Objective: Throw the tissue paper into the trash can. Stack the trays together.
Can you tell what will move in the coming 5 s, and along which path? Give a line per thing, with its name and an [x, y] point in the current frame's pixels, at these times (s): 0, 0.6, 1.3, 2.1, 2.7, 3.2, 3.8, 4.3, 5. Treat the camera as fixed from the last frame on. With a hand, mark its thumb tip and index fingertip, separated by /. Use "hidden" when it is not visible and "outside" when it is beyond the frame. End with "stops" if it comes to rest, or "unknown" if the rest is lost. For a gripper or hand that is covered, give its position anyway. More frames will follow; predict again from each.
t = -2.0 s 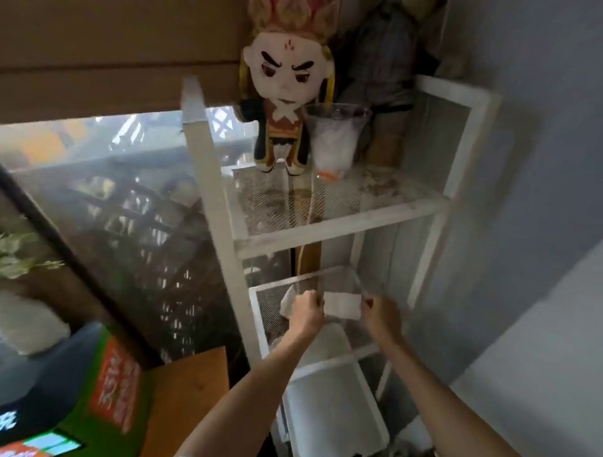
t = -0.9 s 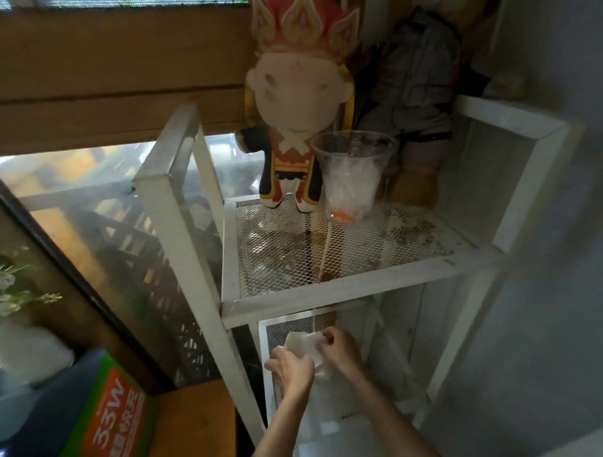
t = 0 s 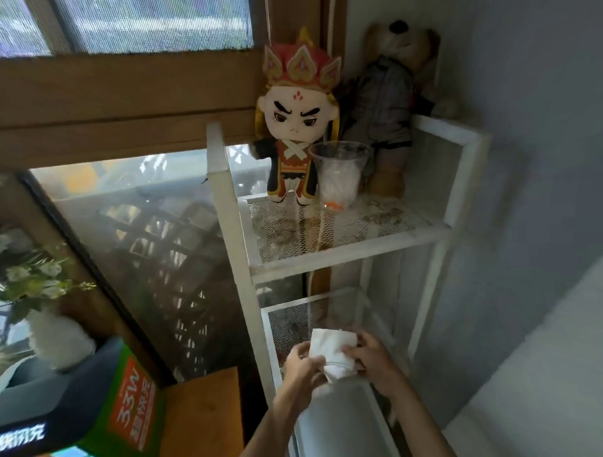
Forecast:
white tissue paper: [334, 351] outside outside outside hidden hidden hidden hidden hidden
left hand: [326, 365]/[314, 345] outside outside outside outside outside unknown
right hand: [343, 350]/[345, 332] outside outside outside outside outside unknown

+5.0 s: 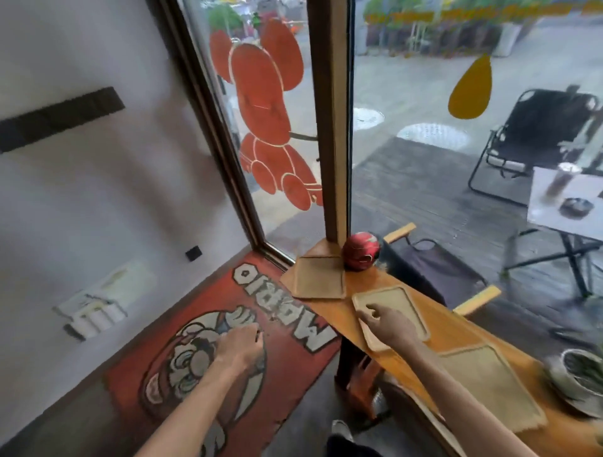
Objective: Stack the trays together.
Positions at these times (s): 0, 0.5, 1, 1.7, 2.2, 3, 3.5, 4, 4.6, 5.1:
square wooden tray: [319, 277] [319, 277] [312, 271] [308, 281] [383, 300] [385, 302] [379, 309] [378, 308] [389, 306] [389, 306]
square wooden tray: [394, 315] [394, 315] [394, 315] [394, 315] [394, 315] [383, 319] [376, 322] [374, 321] hidden hidden
square wooden tray: [490, 388] [490, 388] [490, 388] [490, 388] [490, 388] [490, 388] [490, 388] [490, 388] [485, 385] [489, 372]
left hand: [261, 333]/[257, 337] [288, 250]/[285, 255] [298, 267]/[293, 266] [296, 270]/[299, 264] [360, 294]/[354, 292] [363, 310]/[355, 306] [355, 299]/[358, 292] [354, 301]/[358, 297] [460, 343]/[458, 345] [468, 327]/[471, 338]
right hand: [355, 307]/[365, 304] [334, 268]/[336, 276] [333, 279]/[343, 278] [329, 303]/[335, 304] [417, 314]/[422, 312] [421, 310]/[419, 307] [402, 342]/[412, 344] [401, 345]/[412, 343] [514, 427]/[526, 444] [508, 417]/[519, 419]

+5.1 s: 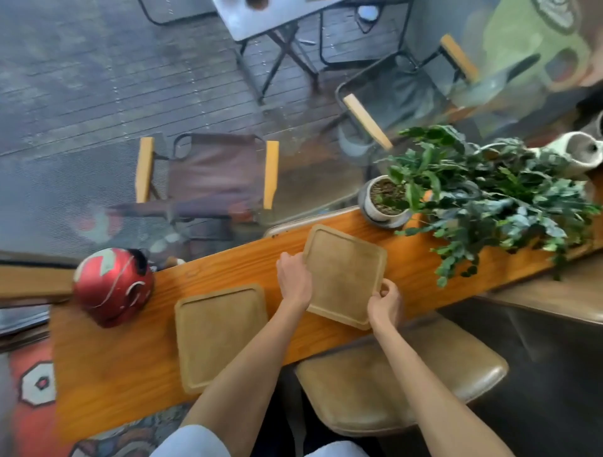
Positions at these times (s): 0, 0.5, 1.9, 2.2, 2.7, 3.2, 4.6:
square wooden tray: [220, 335] [220, 335] hidden [206, 305] [219, 336] [216, 337] hidden
square wooden tray: hidden hidden hidden [186, 305] [199, 335] [196, 338] hidden
square wooden tray: [343, 276] [230, 317] [228, 338] [220, 321] [232, 341] [228, 341] [217, 349]
left hand: [299, 259]/[309, 263] [174, 336]/[177, 318] [193, 356]/[182, 334] [171, 350]/[168, 318] [186, 347]/[177, 335] [188, 371]/[174, 338] [137, 359]/[156, 336]
right hand: [377, 293]/[381, 282] [269, 317]/[273, 300] [257, 341]/[267, 313] [258, 319]/[245, 290] [258, 330]/[252, 307] [249, 341]/[256, 293] [255, 345]/[257, 335]

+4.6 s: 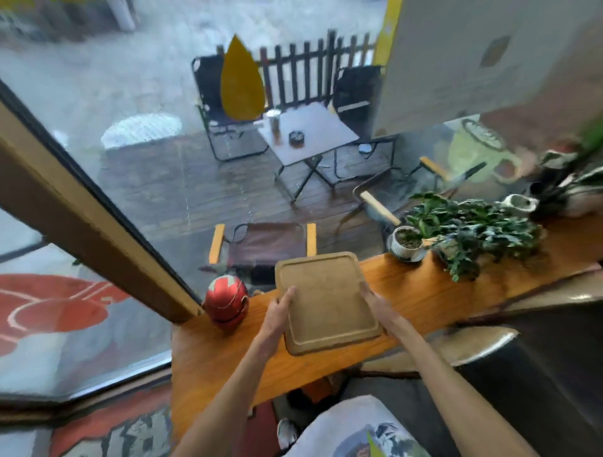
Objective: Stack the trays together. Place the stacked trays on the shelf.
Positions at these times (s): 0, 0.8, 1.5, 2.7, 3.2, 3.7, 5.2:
square wooden tray: [327, 302] outside outside outside outside outside outside
left hand: [296, 288]/[291, 295] outside outside outside outside outside outside
right hand: [357, 281]/[350, 292] outside outside outside outside outside outside

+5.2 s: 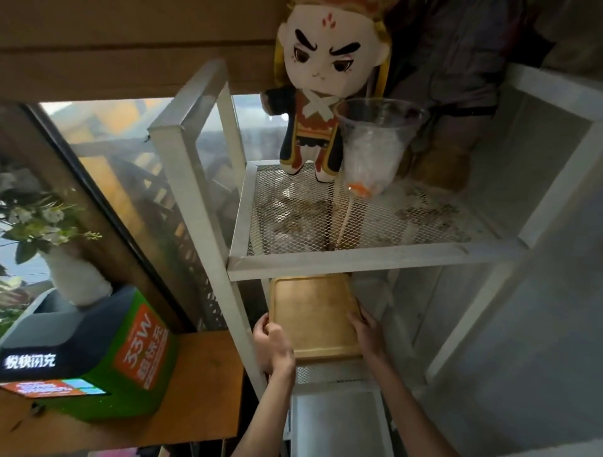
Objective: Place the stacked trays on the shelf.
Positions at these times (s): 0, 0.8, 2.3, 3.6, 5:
left hand: [271, 325]/[268, 315] [276, 317]/[271, 308] [277, 335]/[265, 324] [290, 370]/[270, 332] [298, 382]/[295, 332]
right hand: [348, 313]/[353, 302] [347, 307]/[348, 301] [340, 358]/[359, 321] [342, 357]/[361, 320] [332, 374]/[342, 327]

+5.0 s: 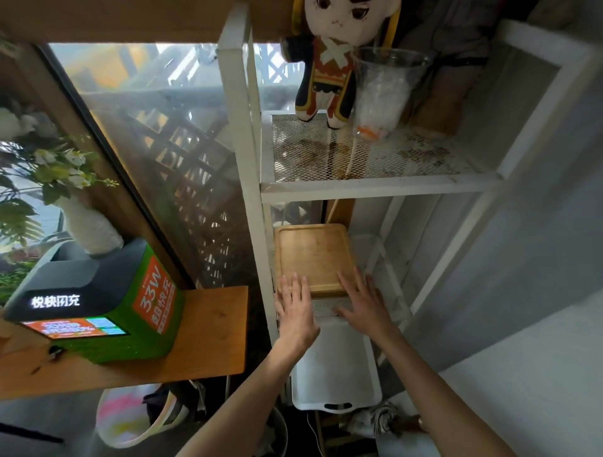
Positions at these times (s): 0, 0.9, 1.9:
left hand: [304, 315]/[301, 272] [136, 374]/[148, 368] outside
right hand: [333, 308]/[342, 270] [245, 380]/[255, 391] [23, 122]/outside

